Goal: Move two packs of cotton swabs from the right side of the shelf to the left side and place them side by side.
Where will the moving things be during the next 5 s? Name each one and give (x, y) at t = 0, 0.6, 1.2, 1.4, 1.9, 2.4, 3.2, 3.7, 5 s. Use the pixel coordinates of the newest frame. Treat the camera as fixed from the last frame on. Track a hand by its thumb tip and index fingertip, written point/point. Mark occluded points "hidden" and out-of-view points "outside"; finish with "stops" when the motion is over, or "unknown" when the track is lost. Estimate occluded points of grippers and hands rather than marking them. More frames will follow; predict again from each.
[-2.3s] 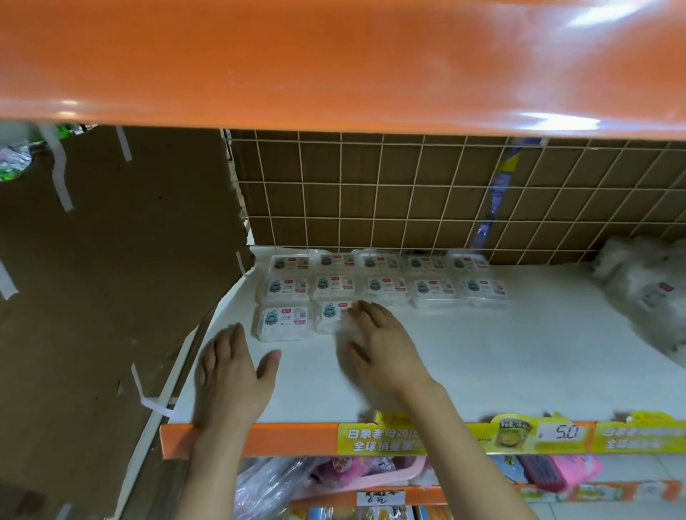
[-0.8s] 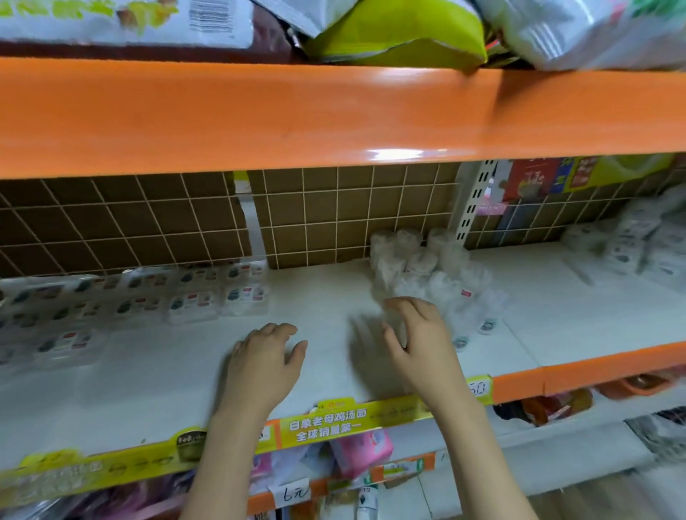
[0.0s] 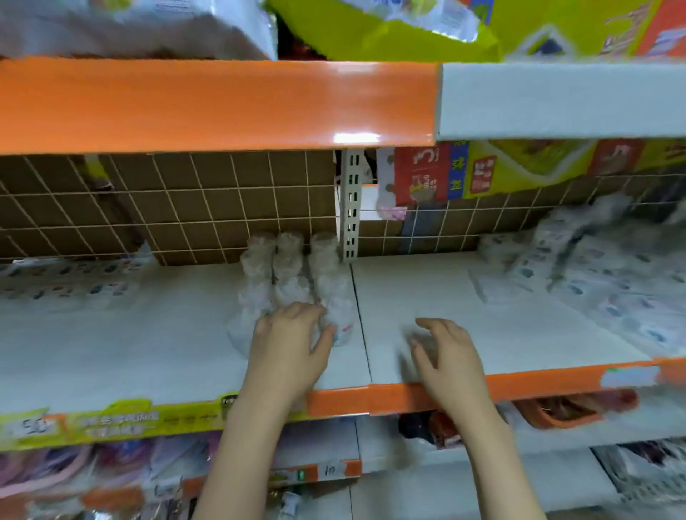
clear cotton swab box, blue emblem: hidden hidden (642, 236) (642, 236) (642, 236) (642, 236) (642, 236) (642, 236) outside
left hand: (332, 324)/(322, 318) (377, 316)/(373, 297) (454, 311)/(432, 300) (511, 330)/(490, 315) (507, 322)/(489, 313) (558, 299)/(535, 293) (628, 258)/(606, 228) (613, 262)/(593, 230) (667, 273)/(651, 238)
right hand: (414, 343)/(414, 318) (431, 340)/(431, 318) (534, 322)/(521, 308) (560, 323)/(547, 305) (584, 305)/(565, 292) (637, 280)/(618, 269) outside outside outside

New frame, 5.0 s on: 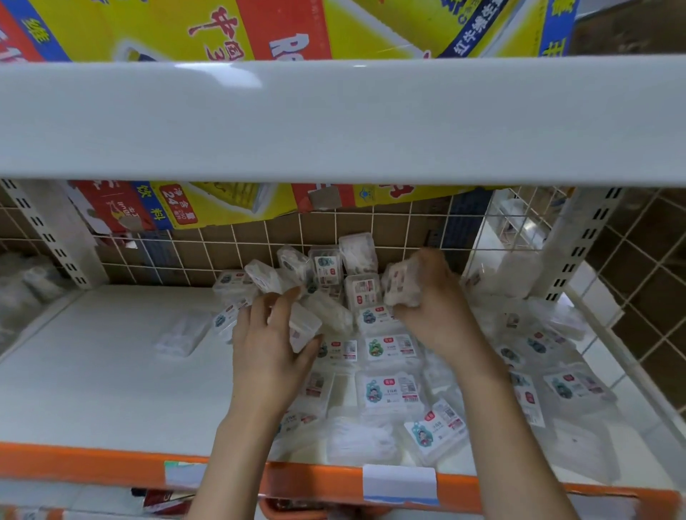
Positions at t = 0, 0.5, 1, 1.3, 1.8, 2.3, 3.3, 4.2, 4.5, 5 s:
clear cotton swab box, blue emblem: (299, 325) (218, 342) (43, 349) outside outside outside outside outside outside outside
clear cotton swab box, blue emblem: (402, 282) (307, 320) (141, 325) (113, 344) (111, 334) (16, 308) outside outside outside outside
left hand: (317, 340)/(297, 292) (250, 330)/(215, 312) (71, 360)/(28, 304) (24, 352)/outside (18, 358)/outside outside outside outside outside outside
right hand: (399, 305)/(408, 268) (300, 347)/(308, 293) (138, 354)/(144, 302) (104, 370)/(121, 315) (100, 362)/(118, 305) outside/(19, 288) outside outside outside outside

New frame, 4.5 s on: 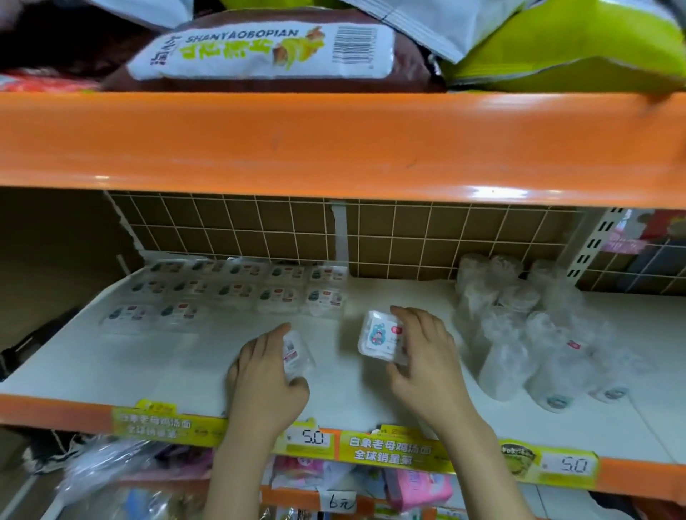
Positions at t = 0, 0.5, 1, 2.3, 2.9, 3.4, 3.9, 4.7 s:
clear cotton swab box, blue emblem: (293, 354) (222, 332) (231, 319) (225, 320) (225, 320) (225, 320) (225, 320) hidden
clear cotton swab box, blue emblem: (384, 337) (317, 340) (292, 331) (272, 323) (272, 323) (272, 323) (272, 323) hidden
left hand: (297, 375)/(288, 320) (215, 366)/(233, 322) (227, 328)/(237, 286) (210, 337)/(206, 314) (392, 363)/(381, 355) (428, 373)/(414, 360) (467, 362)/(445, 352) outside
right hand: (393, 365)/(391, 312) (317, 372)/(326, 322) (289, 356)/(298, 306) (284, 341)/(307, 303) (451, 384)/(448, 363) (518, 375)/(504, 348) (584, 382)/(566, 353) outside

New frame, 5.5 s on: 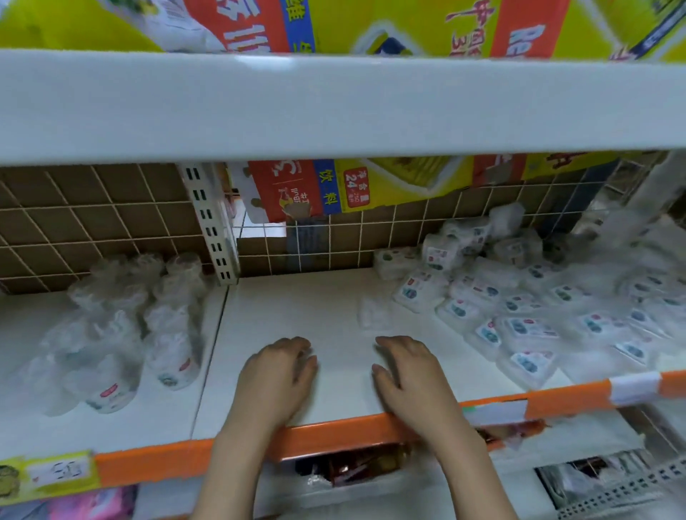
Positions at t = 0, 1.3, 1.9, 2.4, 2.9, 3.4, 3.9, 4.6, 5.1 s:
clear cotton swab box, blue and red label: (528, 331) (528, 331) (528, 331) (537, 328) (524, 329) (492, 324) (344, 333) (288, 321) (163, 337)
clear cotton swab box, green emblem: (568, 296) (568, 296) (564, 296) (563, 287) (610, 286) (558, 284) (443, 309) (382, 312) (275, 309)
left hand: (317, 350)/(314, 339) (453, 338)/(441, 324) (515, 328)/(489, 320) (579, 321)/(519, 298) (578, 346)/(524, 294) (543, 335)/(489, 302) (384, 343)/(335, 310) (323, 325)/(270, 290) (180, 348)/(145, 309)
right hand: (376, 364)/(374, 336) (558, 327)/(547, 307) (563, 302)/(564, 280) (568, 296)/(565, 261) (611, 298)/(634, 282) (563, 297)/(565, 275) (450, 322)/(446, 291) (366, 338)/(395, 290) (265, 331)/(268, 279)

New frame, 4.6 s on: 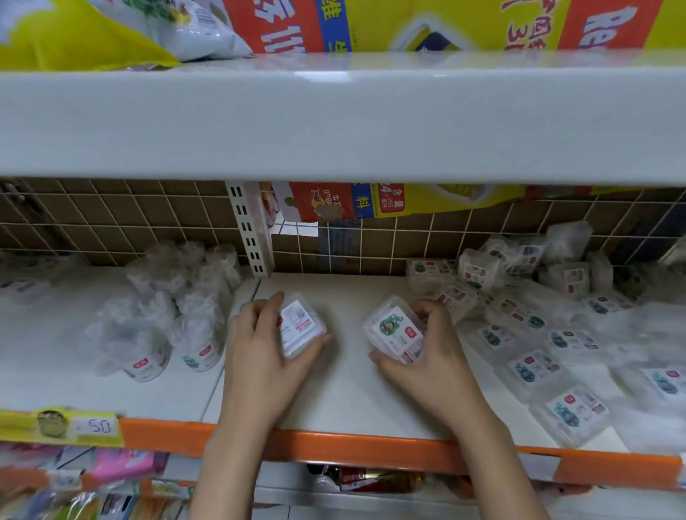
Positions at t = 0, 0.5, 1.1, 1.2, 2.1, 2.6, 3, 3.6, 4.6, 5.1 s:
clear cotton swab box, blue and red label: (297, 325) (185, 323) (53, 338) (61, 335) outside outside outside outside outside outside
clear cotton swab box, green emblem: (396, 330) (281, 311) (127, 317) (131, 315) outside outside outside outside outside outside
left hand: (326, 336)/(283, 292) (192, 338)/(171, 296) (40, 348)/(43, 310) (44, 348)/(51, 309) outside outside outside outside outside outside
right hand: (374, 355)/(410, 309) (274, 332)/(284, 281) (122, 341)/(144, 286) (125, 341)/(146, 285) outside outside/(11, 299) outside/(6, 301) outside outside outside

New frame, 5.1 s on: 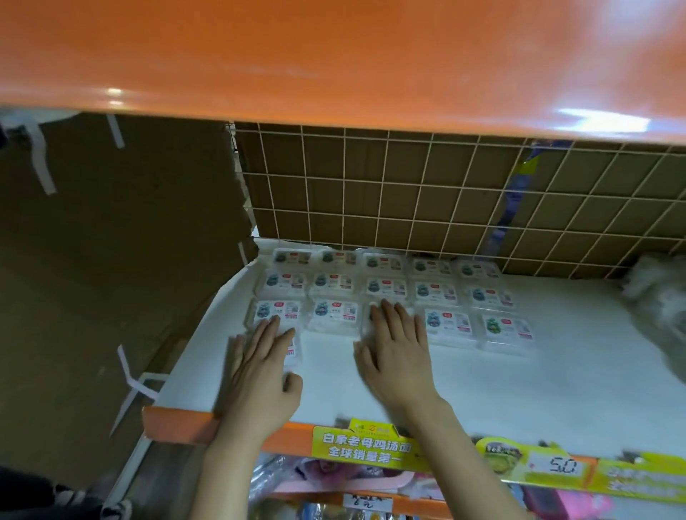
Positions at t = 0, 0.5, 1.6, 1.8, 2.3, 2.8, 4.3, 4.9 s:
left hand: (291, 368)/(291, 321) (317, 351)/(299, 336) outside/(641, 412) outside/(648, 396) outside outside outside outside
right hand: (362, 345)/(376, 318) (384, 340)/(394, 308) outside outside outside outside outside outside

